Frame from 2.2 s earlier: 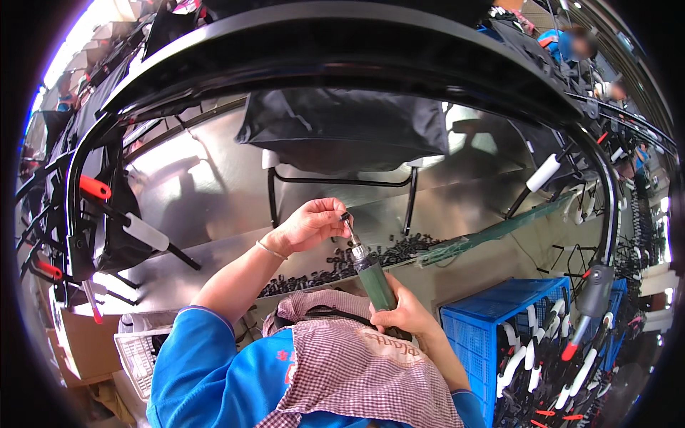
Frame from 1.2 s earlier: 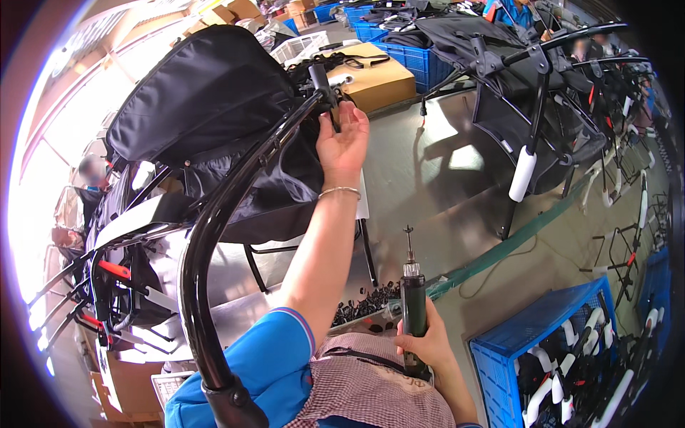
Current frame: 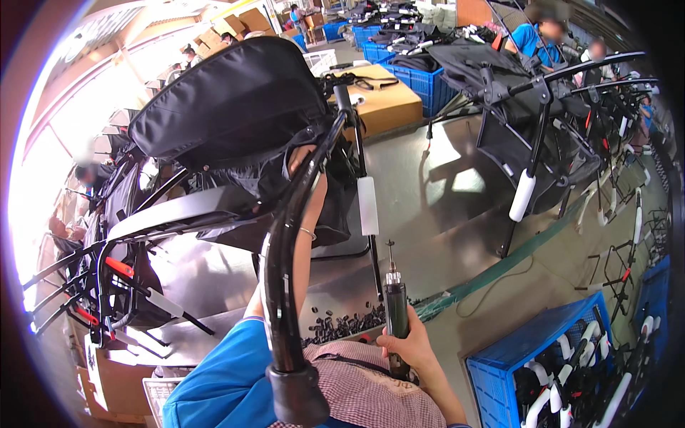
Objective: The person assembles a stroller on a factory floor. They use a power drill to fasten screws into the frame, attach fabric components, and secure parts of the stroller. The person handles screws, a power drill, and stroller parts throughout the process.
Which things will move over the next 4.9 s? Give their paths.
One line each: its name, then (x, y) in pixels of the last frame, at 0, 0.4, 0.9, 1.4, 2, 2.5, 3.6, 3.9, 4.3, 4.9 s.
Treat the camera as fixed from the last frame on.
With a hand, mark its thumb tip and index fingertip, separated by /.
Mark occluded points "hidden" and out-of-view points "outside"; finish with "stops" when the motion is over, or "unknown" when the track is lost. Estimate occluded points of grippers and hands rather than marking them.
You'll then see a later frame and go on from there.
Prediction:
green power drill: (396, 310) (395, 329) (411, 313) (399, 258) (376, 220) (367, 203) (354, 199) (362, 260) (348, 314) (347, 326)
black stroller with bumper bar: (257, 171) (256, 157) (264, 157) (260, 160) (269, 159) (271, 158) (262, 180) (275, 187) stops
screw with black clip: (390, 243) (390, 232) (390, 218) (390, 204) (357, 155) (346, 144) hidden hidden hidden hidden
left hand: (322, 150)/(317, 151) (340, 144)/(333, 145) (354, 153)/(350, 151) (363, 146)/(361, 142) (348, 153)/(349, 149) (352, 153)/(352, 148) (351, 155)/(353, 151) (317, 289)/(324, 285) (307, 338)/(309, 335) (316, 335)/(315, 334)
right hand: (376, 340)/(390, 308) (387, 335)/(401, 311) (392, 334)/(406, 314) (385, 301)/(392, 288) (360, 257)/(376, 230) (354, 233)/(368, 212) (359, 173)/(349, 210) (370, 257)/(356, 254) (344, 325)/(347, 313) (342, 350)/(349, 330)

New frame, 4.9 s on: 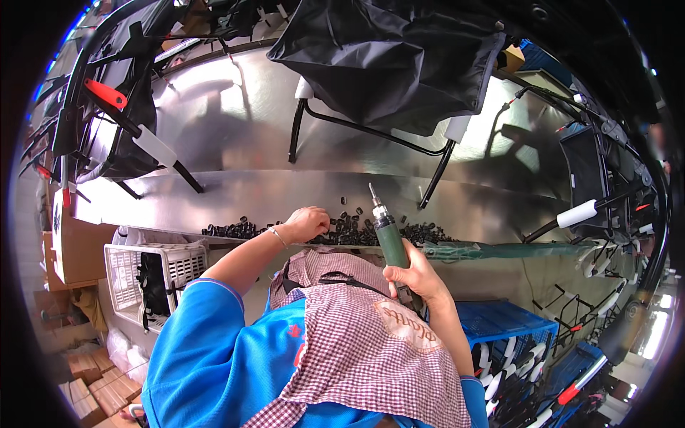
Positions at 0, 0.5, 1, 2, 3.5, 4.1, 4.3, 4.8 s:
green power drill: (391, 244) (395, 252) (419, 255) (463, 234) (485, 244) (488, 250) (489, 255) (504, 206)
black stroller with bumper bar: (391, 48) (391, 48) (391, 48) (391, 48) (373, 5) (419, 10) (418, 5) (412, 7)
screw with black clip: hidden (368, 186) (401, 183) (470, 163) (496, 177) (502, 188) (504, 194) (507, 136)
left hand: (324, 230)/(323, 228) (361, 179)/(362, 183) (397, 177)/(398, 180) (472, 158)/(471, 165) (444, 45)/(435, 44) (479, 64)/(474, 60) (487, 63)/(484, 60) (462, 62)/(458, 56)
right hand: (383, 272)/(385, 247) (379, 290)/(393, 243) (402, 289)/(405, 248) (435, 263)/(451, 228) (458, 265)/(468, 246) (463, 269)/(471, 254) (465, 274)/(474, 259) (479, 229)/(482, 205)

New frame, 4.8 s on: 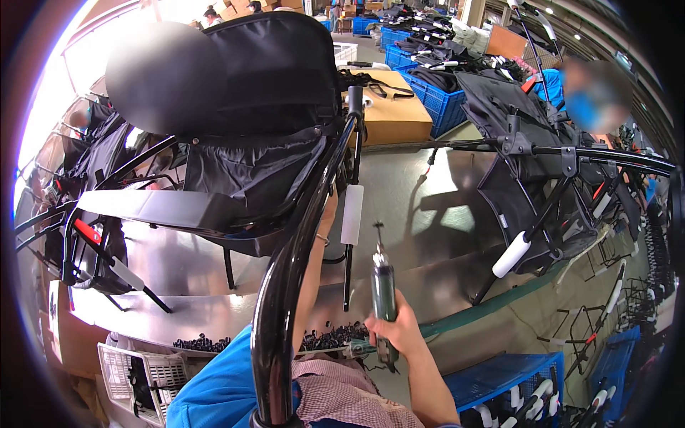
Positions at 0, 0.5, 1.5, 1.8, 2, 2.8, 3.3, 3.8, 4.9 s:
green power drill: (383, 294) (352, 231) (353, 226) (351, 219) (346, 222) (364, 233) (231, 304) (224, 317) (224, 317)
black stroller with white handles: (91, 203) (91, 203) (91, 203) (91, 203) (91, 203) (91, 203) (54, 249) (56, 227) (188, 223)
left hand: (332, 167)/(326, 164) (328, 166)/(326, 159) (328, 169)/(328, 161) (328, 164)/(328, 157) (325, 166)/(325, 158) (238, 292)/(241, 284) (131, 271)/(121, 264) (104, 274)/(102, 276) (213, 215)/(210, 215)
right hand: (365, 323)/(374, 297) (335, 251)/(345, 235) (349, 229)/(345, 235) (343, 220)/(341, 232) (328, 215)/(334, 227) (375, 189)/(362, 220) (236, 316)/(246, 302) (222, 307)/(228, 293) outside

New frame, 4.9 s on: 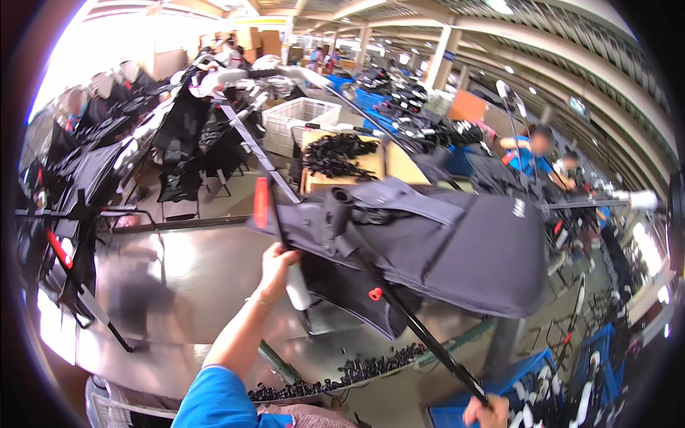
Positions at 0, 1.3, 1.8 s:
black stroller with white handles: (391, 246) (391, 202) (346, 229)
left hand: (295, 253)/(291, 253) (298, 149)/(286, 127) (253, 230)/(249, 219)
right hand: (475, 404)/(470, 406) (381, 311)/(413, 291) (387, 291)/(397, 275)

